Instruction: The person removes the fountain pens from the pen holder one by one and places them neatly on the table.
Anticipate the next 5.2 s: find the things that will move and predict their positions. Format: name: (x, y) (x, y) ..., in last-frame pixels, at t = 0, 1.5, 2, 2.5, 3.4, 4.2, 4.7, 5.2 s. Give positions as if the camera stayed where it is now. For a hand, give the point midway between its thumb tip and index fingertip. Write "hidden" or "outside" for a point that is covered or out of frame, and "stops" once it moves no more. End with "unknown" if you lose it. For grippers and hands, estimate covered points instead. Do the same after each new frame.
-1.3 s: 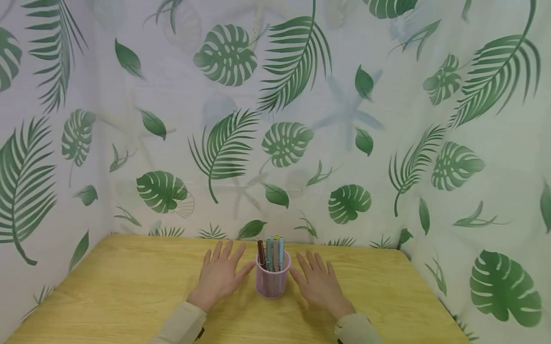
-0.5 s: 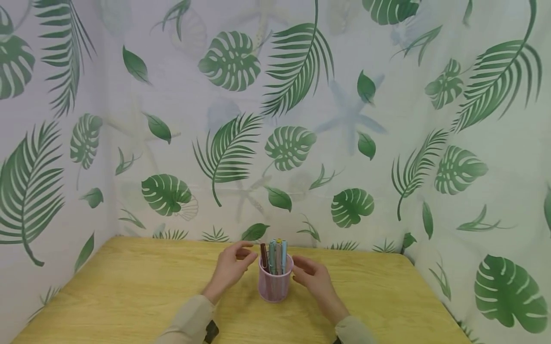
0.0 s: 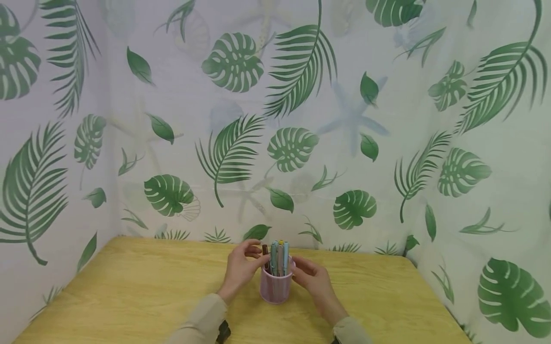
dark red fountain pen: (267, 264) (267, 263) (267, 261) (264, 258) (256, 243) (245, 249) (241, 265) (240, 272)
left hand: (275, 243) (275, 238) (273, 235) (271, 234) (261, 221) (252, 220) (251, 233) (251, 240)

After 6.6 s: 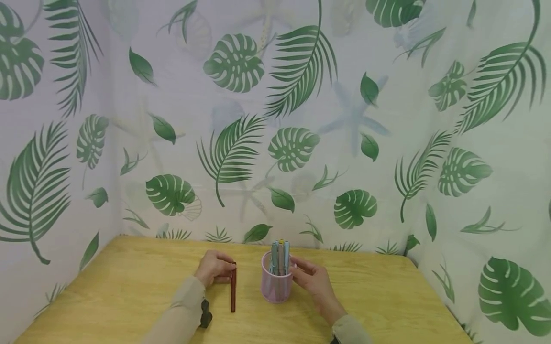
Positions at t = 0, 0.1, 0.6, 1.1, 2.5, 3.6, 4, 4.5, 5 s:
left hand: (248, 256) (247, 257) (247, 259) (247, 259) (251, 248) (273, 240) (278, 238) (279, 239) (286, 240)

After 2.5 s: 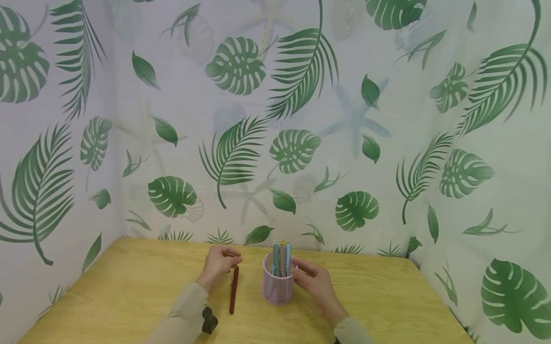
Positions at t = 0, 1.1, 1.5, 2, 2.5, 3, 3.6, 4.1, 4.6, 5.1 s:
pale teal fountain pen: (276, 265) (276, 265) (276, 265) (276, 265) (276, 265) (276, 265) (276, 264) (274, 261) (271, 256) (266, 252)
left hand: (253, 250) (274, 241) (279, 240) (280, 240) (287, 241) (288, 242) (284, 241) (282, 233) (276, 229) (271, 224)

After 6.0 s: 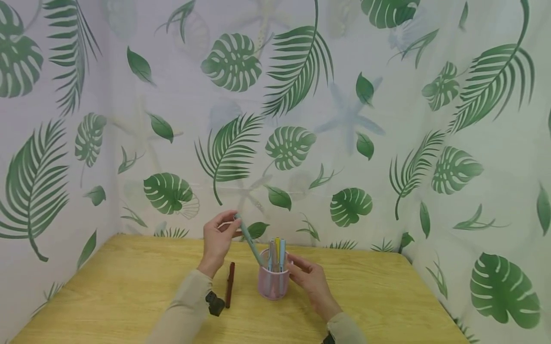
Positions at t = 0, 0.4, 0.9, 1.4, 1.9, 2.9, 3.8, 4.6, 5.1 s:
pale teal fountain pen: (250, 240) (242, 239) (238, 249) (231, 255) (226, 260) (217, 278) stops
left hand: (252, 212) (246, 213) (244, 220) (240, 225) (236, 232) (232, 252) stops

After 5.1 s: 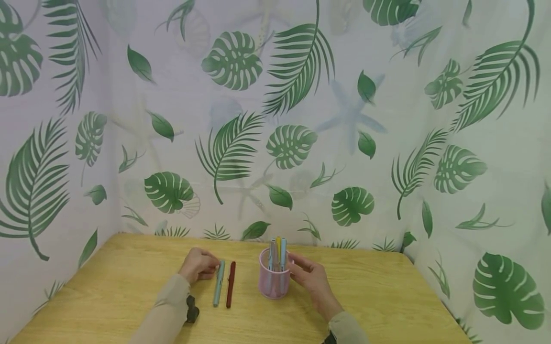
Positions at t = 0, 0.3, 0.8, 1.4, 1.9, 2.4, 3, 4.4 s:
left hand: (233, 255) (233, 250) (240, 242) (254, 241) (265, 239) (274, 236) (282, 234) (282, 237)

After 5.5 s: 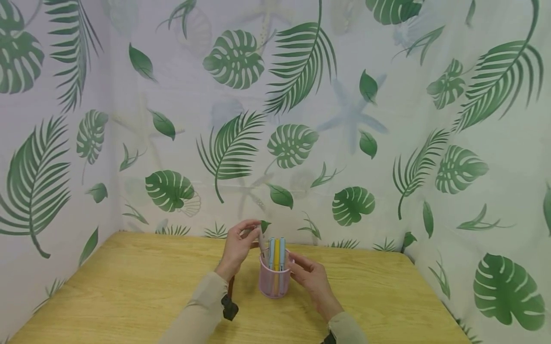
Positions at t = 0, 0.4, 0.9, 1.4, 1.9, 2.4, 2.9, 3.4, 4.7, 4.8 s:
pale lilac fountain pen: (264, 250) (262, 247) (263, 247) (261, 244) (255, 237) (248, 235) (239, 240) (229, 248) (213, 261) (211, 262)
left hand: (270, 221) (268, 218) (267, 218) (266, 217) (259, 211) (253, 210) (246, 214) (238, 220) (226, 231) (225, 232)

